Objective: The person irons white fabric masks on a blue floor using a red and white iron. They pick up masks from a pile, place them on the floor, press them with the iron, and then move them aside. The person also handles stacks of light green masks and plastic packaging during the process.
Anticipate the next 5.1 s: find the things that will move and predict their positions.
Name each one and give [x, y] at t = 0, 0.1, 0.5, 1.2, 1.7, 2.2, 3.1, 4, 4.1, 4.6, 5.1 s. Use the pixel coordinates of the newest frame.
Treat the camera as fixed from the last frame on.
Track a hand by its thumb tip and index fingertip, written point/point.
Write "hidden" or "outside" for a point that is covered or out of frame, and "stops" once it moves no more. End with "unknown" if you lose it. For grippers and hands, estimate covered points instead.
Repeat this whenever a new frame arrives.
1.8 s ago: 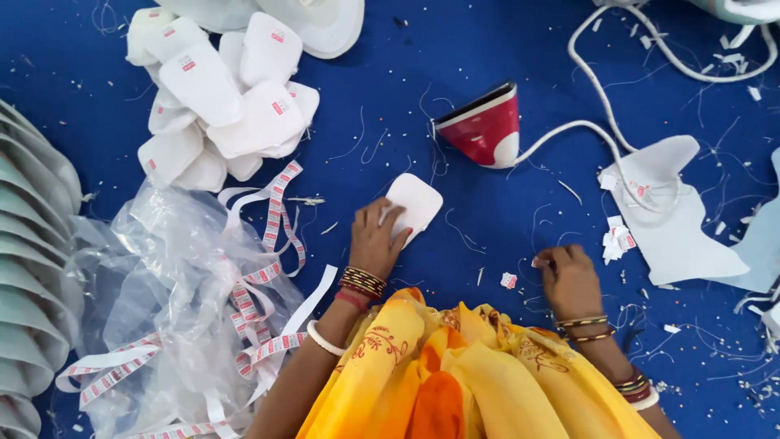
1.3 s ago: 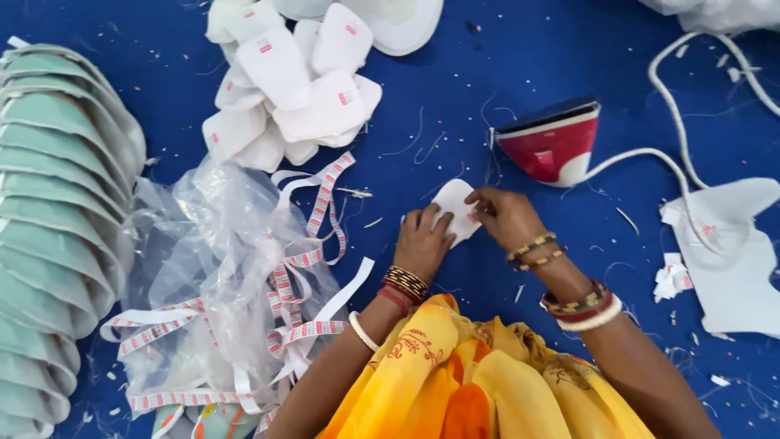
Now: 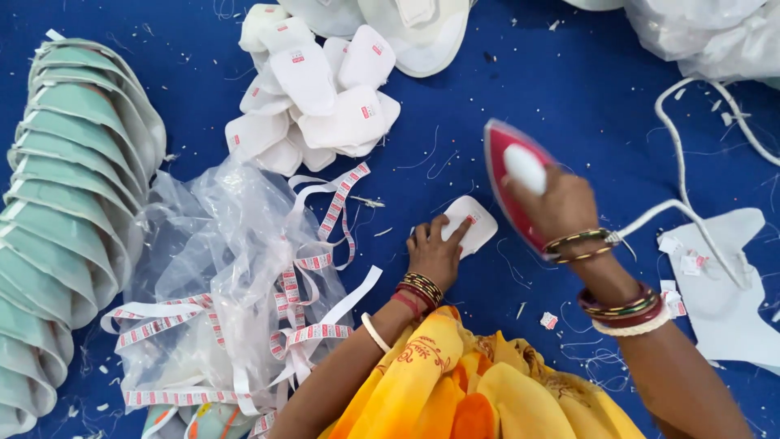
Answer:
red and white iron: [524, 183] [507, 212] [507, 185] [489, 221] [512, 124] [570, 157] stops
white fabric piece: [468, 226] [466, 226] [467, 220] [449, 242] [419, 190] [227, 90] stops
white fabric piece: hidden hidden hidden hidden hidden hidden [692, 311] [458, 232] [456, 232] stops
small red and white label: [469, 219] hidden hidden hidden [433, 172] hidden hidden hidden hidden hidden hidden
small red and white label: hidden hidden hidden hidden hidden hidden hidden hidden [548, 301] [456, 223] [453, 220]
left hand: [458, 249]/[470, 221] [458, 250]/[470, 221] [455, 254]/[458, 234] [453, 255]/[435, 227] [398, 212]/[383, 192] [301, 163]/[274, 138] [475, 278]/[485, 252] [456, 262]/[451, 232] [457, 261]/[452, 232] [456, 262]/[451, 225] [454, 261]/[449, 223]
right hand: [510, 178]/[538, 170] [486, 206]/[518, 198] [479, 187]/[509, 183] [460, 225]/[489, 219] [502, 163]/[524, 147] [646, 229]/[687, 206] [678, 362]/[687, 356] [560, 319]/[558, 315] [547, 304]/[543, 298] [457, 222]/[463, 219] [507, 214]/[542, 215]

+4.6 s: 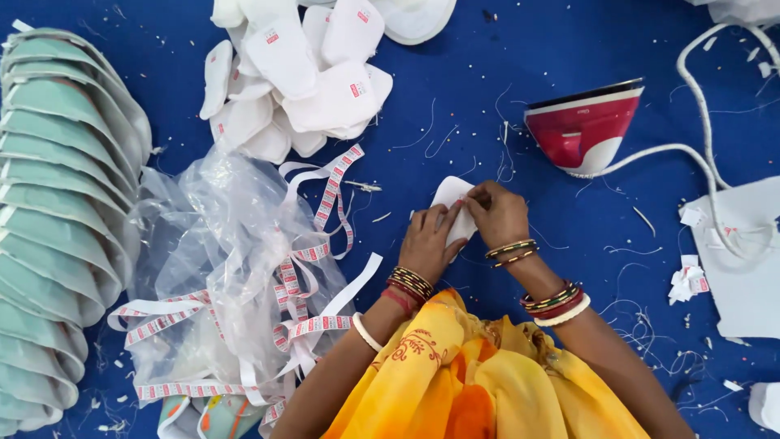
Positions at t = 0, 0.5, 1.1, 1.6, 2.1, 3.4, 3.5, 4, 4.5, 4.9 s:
red and white iron: [585, 129] [585, 129] [501, 177] [493, 166] [475, 184] [565, 149] [587, 148] stops
white fabric piece: [455, 207] [458, 209] [453, 209] [450, 209] [448, 223] [256, 36] [244, 35] stops
white fabric piece with green logo: [767, 406] [767, 406] [767, 406] [767, 406] [767, 406] [767, 406] [767, 406] outside outside [499, 237]
left hand: [466, 242]/[459, 203] [464, 240]/[457, 201] [464, 239]/[459, 198] [460, 243]/[454, 215] [457, 247]/[449, 223] [273, 107]/[241, 79] [308, 133]/[279, 106] [408, 198]/[407, 174] [473, 237]/[479, 217] [486, 254]/[481, 223]
right hand: [465, 200]/[472, 197] [518, 188]/[556, 187] [484, 180]/[515, 165] [457, 178]/[487, 163] [441, 193]/[471, 180] [556, 189]/[589, 154] [581, 214]/[617, 184] outside outside [567, 293]/[569, 267]

